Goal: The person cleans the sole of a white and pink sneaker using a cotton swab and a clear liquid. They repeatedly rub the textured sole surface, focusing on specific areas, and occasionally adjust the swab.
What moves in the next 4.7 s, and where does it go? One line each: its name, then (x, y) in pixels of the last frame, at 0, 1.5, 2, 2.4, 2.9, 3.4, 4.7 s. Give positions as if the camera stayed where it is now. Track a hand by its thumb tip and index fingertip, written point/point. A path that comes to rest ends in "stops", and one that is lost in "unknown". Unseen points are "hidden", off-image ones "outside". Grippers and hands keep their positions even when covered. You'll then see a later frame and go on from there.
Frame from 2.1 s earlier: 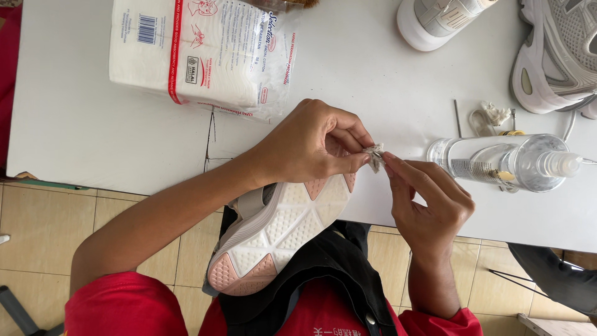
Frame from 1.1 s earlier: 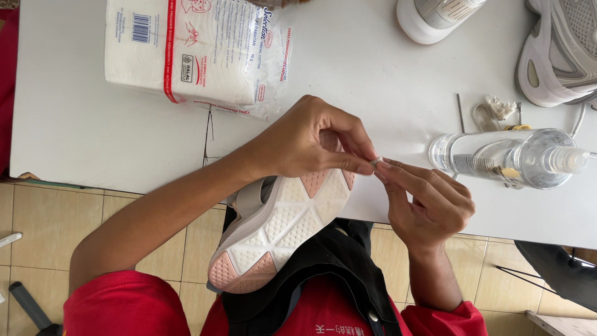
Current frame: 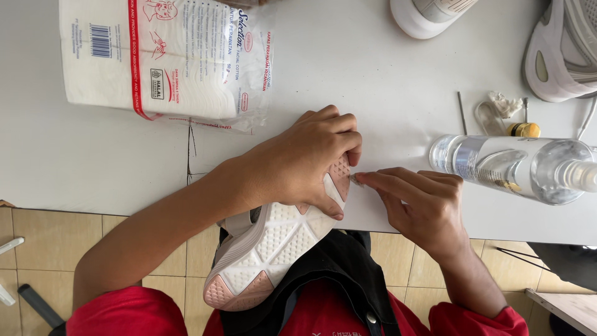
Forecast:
white and pink sneaker: (278, 233) (282, 230) (284, 265) (275, 309) outside outside outside
small white cotton wad: (354, 178) (386, 174) (356, 222) (309, 270) (309, 289) (323, 304) (325, 306)
thin metal pick: hidden hidden hidden (342, 290) (340, 311) hidden hidden
left hand: (337, 226)/(349, 169) (345, 222)/(342, 151) (336, 261)/(313, 220) (298, 296)/(288, 270) (266, 317)/(286, 303) outside/(280, 316) outside/(295, 317)
right hand: (375, 173)/(361, 178) (399, 172)/(391, 172) (373, 224)/(365, 220) (324, 272)/(315, 273) (325, 290)/(317, 295) (342, 306)/(331, 310) (337, 307)/(333, 309)

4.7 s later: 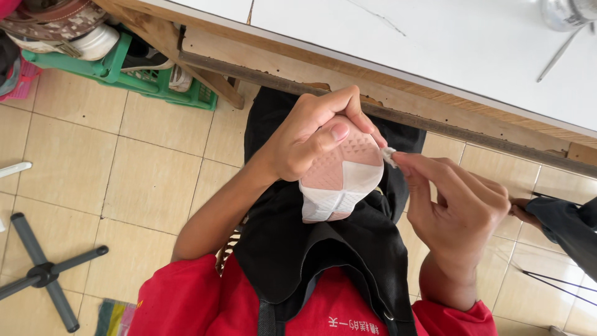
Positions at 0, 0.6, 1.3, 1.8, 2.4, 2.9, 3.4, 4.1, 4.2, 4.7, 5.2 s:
white and pink sneaker: (340, 171) (337, 178) (337, 184) (335, 176) (336, 171) (340, 176) (345, 178) (336, 184) stops
small white cotton wad: (389, 156) (415, 169) (375, 157) (371, 160) (380, 162) (398, 161) (405, 156) (399, 158) (398, 165) (392, 155) (395, 157)
left hand: (352, 127)/(363, 135) (348, 141)/(363, 147) (365, 144)/(373, 140) (348, 134)/(356, 139) (349, 133)/(359, 137) (355, 140)/(361, 141) (362, 144)/(364, 148) (391, 180)/(410, 148) (394, 176)/(404, 166) (387, 169)/(378, 153) (387, 176)/(382, 161)
right hand: (407, 154)/(399, 160) (432, 167)/(427, 168) (389, 162)/(378, 163) (388, 159)/(380, 166) (399, 157)/(391, 165) (415, 155)/(408, 164) (421, 159)/(416, 166) (413, 157)/(413, 157) (410, 160)/(412, 160) (393, 164)/(398, 160) (390, 161)/(406, 132)

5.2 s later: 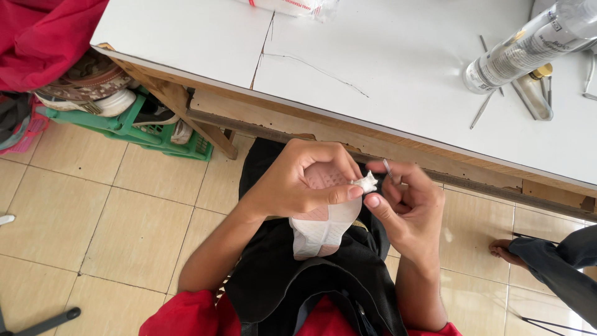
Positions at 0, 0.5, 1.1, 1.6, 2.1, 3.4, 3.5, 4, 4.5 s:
small white cotton wad: (367, 183) (372, 185) (371, 180) (372, 175) (369, 179) (363, 166) (363, 168) (364, 187) (359, 190)
thin metal pick: (387, 168) (398, 185) (393, 173) (387, 157) (386, 163) (365, 170) (364, 171) hidden hidden
left hand: (362, 198)/(357, 187) (362, 203)/(363, 173) (365, 201)/(357, 190) (362, 189)/(363, 180) (368, 193)/(374, 144) (350, 170)/(360, 164) (356, 173)/(361, 164) (363, 195)/(362, 183) (342, 221)/(350, 184)
right hand: (366, 191)/(377, 167) (371, 185)/(389, 181) (379, 174)/(398, 170) (384, 172)/(382, 170) (364, 182)/(375, 176) (373, 165)/(372, 170) (376, 166)/(372, 173) (371, 183)/(367, 189) (388, 183)/(364, 194)

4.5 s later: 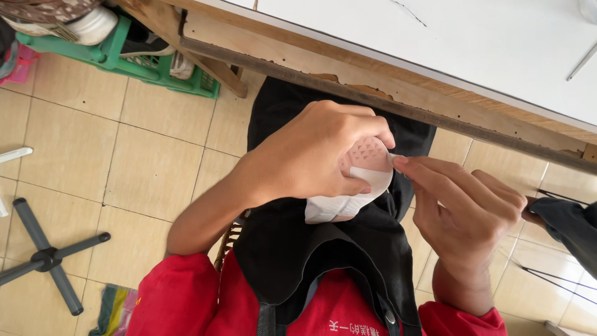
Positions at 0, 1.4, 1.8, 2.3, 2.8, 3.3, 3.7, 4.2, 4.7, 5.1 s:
small white cotton wad: (393, 160) (375, 161) (378, 149) (384, 156) (389, 157) (394, 154) (369, 148) (381, 147) (396, 144) (374, 143)
left hand: (366, 196)/(383, 152) (379, 181)/(393, 140) (387, 179)/(404, 140) (385, 177)/(403, 143) (385, 178)/(398, 138) (385, 176)/(391, 134) (372, 165)/(384, 132) (380, 168)/(385, 133) (381, 158)/(379, 115) (377, 160)/(384, 139)
right hand: (434, 152)/(400, 165) (394, 162)/(385, 170) (411, 150)/(379, 157) (413, 147)/(391, 161) (406, 155)/(397, 165) (428, 143)/(399, 157) (396, 148)/(371, 153) (399, 141)/(390, 147) (418, 132)/(402, 143) (398, 140)/(379, 151)

